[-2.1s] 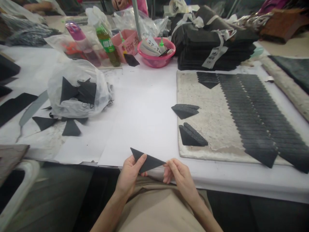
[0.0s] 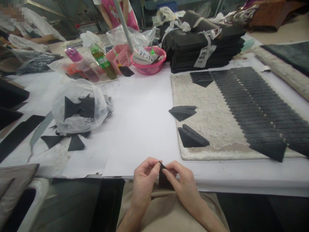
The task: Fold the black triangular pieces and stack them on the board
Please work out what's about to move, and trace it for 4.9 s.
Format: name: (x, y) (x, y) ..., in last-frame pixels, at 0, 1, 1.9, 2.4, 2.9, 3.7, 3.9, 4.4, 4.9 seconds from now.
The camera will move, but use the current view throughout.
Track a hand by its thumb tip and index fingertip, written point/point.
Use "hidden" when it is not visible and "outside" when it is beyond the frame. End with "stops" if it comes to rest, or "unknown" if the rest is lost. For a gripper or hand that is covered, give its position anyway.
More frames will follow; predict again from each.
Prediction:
black triangular piece: (164, 177) (167, 181) (147, 172) (139, 162) hidden hidden hidden hidden hidden
black triangular piece: (188, 139) (188, 139) (188, 139) (188, 139) (188, 139) (188, 140) (190, 141) (173, 161) (170, 162)
left hand: (160, 164)/(160, 165) (162, 163)/(161, 165) (146, 153)/(145, 162) (139, 159)/(142, 165) (76, 105)/(83, 111) (159, 159)/(158, 160) (167, 159)/(167, 157) (167, 157)/(167, 152) (164, 158)/(164, 153)

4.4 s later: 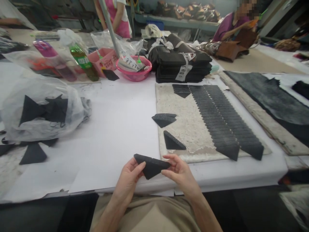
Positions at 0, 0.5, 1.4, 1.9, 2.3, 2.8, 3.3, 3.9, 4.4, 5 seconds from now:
black triangular piece: (152, 166) (148, 167) (149, 167) (148, 170) (148, 178) (141, 177) (138, 178) stops
left hand: (146, 162)/(147, 157) (143, 164)/(144, 159) (142, 163)/(144, 159) (141, 163)/(141, 162) (139, 168)/(138, 166) (134, 167)/(137, 166) (132, 173)/(137, 169) stops
right hand: (161, 171)/(163, 158) (161, 171)/(163, 158) (160, 168)/(162, 158) (159, 168)/(160, 164) (157, 176)/(156, 171) (144, 169)/(142, 168) (144, 170)/(138, 169) stops

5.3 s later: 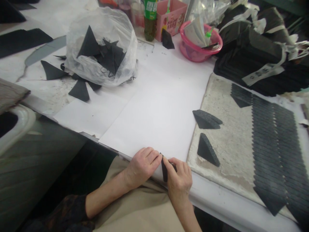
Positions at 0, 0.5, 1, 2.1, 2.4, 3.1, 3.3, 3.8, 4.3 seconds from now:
black triangular piece: (165, 169) (161, 162) (163, 163) (166, 165) (166, 166) (170, 166) (170, 166) (168, 163) (169, 163)
left hand: (159, 159)/(162, 156) (156, 155)/(159, 152) (154, 156)/(159, 153) (156, 162)/(165, 155) (159, 163)/(166, 158) (165, 167)/(173, 162) (167, 169)/(175, 164) (170, 172)/(178, 167) (173, 173)/(180, 170)
right hand: (169, 165)/(164, 158) (164, 156)/(160, 150) (170, 162)/(165, 157) (179, 171)/(173, 165) (179, 172)/(173, 165) (185, 177)/(179, 170) (185, 178)/(179, 171) (187, 180)/(182, 175) (188, 179)/(184, 174)

